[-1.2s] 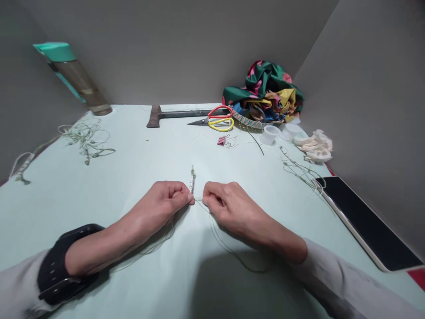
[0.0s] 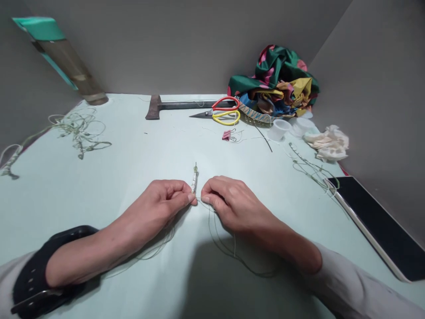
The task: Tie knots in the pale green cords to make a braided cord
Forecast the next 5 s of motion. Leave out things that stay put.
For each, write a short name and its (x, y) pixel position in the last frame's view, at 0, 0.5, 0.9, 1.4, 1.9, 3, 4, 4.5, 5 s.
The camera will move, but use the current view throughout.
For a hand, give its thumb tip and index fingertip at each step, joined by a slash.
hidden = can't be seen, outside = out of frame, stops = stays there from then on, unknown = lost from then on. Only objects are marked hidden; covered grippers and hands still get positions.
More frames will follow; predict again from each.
left hand: (203, 197)/(188, 210) (197, 193)/(190, 200) (207, 192)/(187, 206) (206, 197)/(187, 206) (202, 190)/(190, 203) unknown
right hand: (205, 194)/(205, 205) (206, 195)/(205, 205) (205, 199)/(205, 205) (195, 181)/(195, 169) (189, 171)/(204, 158) unknown

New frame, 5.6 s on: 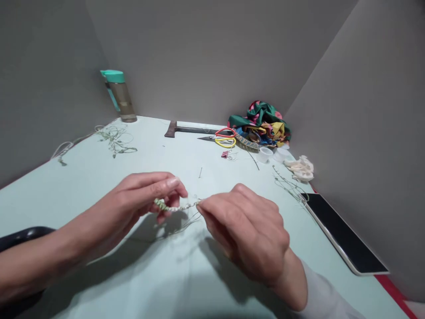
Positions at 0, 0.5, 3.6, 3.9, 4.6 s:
pale green and white braided cord with loose strands: (178, 208) (182, 225) (180, 224) (182, 225) (184, 220)
left hand: (186, 182)/(187, 205) (186, 214)/(183, 234) (177, 219)/(173, 236) (179, 220)/(174, 240) (171, 229)/(191, 216)
right hand: (206, 213)/(192, 215) (197, 229)/(181, 222) (197, 207)/(188, 216) (187, 222)/(174, 228) (187, 215)/(187, 222)

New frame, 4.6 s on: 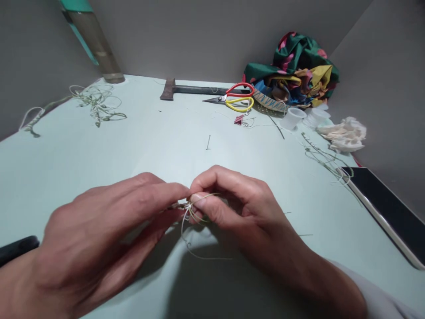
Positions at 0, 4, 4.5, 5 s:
pale green and white braided cord with loose strands: (185, 206) hidden (197, 224) (202, 201)

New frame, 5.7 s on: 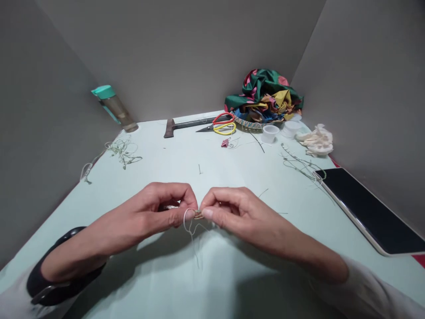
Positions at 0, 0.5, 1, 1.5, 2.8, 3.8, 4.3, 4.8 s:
pale green and white braided cord with loose strands: (195, 214) (191, 223) (183, 209) (191, 217) (193, 199) (198, 206) (199, 200) (200, 200)
left hand: (202, 213)/(184, 225) (200, 224)/(175, 230) (195, 215)/(185, 224) (201, 219)/(186, 236) (203, 192)/(186, 212) (204, 203)/(190, 218) (201, 196)/(196, 216) (205, 195)/(201, 205)
right hand: (195, 217)/(202, 225) (229, 184)/(226, 192) (201, 222)/(204, 240) (227, 215)/(239, 218) (211, 202)/(227, 217) (200, 206)/(208, 215) (208, 201)/(216, 211) (209, 199)/(217, 210)

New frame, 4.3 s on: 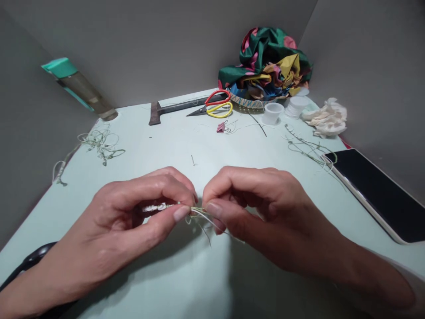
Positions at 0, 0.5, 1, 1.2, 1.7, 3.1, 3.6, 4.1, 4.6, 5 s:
pale green and white braided cord with loose strands: (190, 210) (191, 209) (193, 215) (192, 213) (180, 190) (187, 195) (190, 203) (191, 204) (193, 205) (194, 207)
left hand: (193, 204)/(188, 230) (198, 201)/(194, 213) (207, 214)/(183, 235) (206, 212)/(186, 233) (190, 184)/(179, 214) (190, 208)/(180, 217) (191, 219)/(181, 225) (198, 210)/(184, 224) (196, 214)/(185, 224) (205, 205)/(184, 227)
right hand: (201, 211)/(213, 225) (203, 207)/(215, 226) (202, 190)/(208, 206) (197, 186)/(206, 201) (185, 240)/(184, 224) (214, 186)/(216, 204) (195, 200)/(205, 219) (180, 227)/(203, 220) (194, 207)/(209, 223) (194, 216)/(207, 230)

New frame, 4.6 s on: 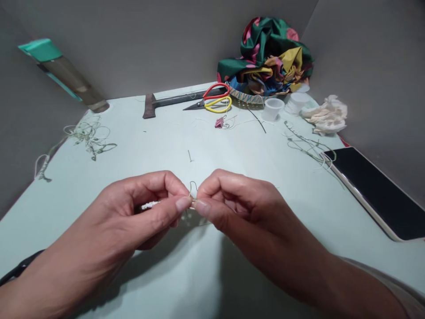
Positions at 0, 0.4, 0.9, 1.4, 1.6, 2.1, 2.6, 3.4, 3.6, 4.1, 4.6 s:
pale green and white braided cord with loose strands: (191, 203) (191, 206) (192, 206) (193, 208) (193, 208) (191, 208) (184, 204) (188, 222) (190, 216) stops
left hand: (193, 213)/(181, 224) (204, 204)/(180, 227) (197, 211)/(185, 220) (203, 203)/(186, 221) (205, 202)/(189, 220) (198, 191)/(191, 199) (199, 215)/(196, 214) (195, 214)/(188, 235) (194, 214)/(191, 228) (196, 220)/(191, 223) (196, 216)/(190, 226)
right hand: (192, 205)/(208, 224) (191, 215)/(205, 231) (205, 216)/(204, 229) (202, 221)/(215, 229) (205, 225)/(217, 231) (196, 224)/(210, 232) (197, 216)/(211, 226) (196, 219)/(202, 243) (199, 214)/(208, 238) (196, 214)/(202, 233) (197, 211)/(202, 229)

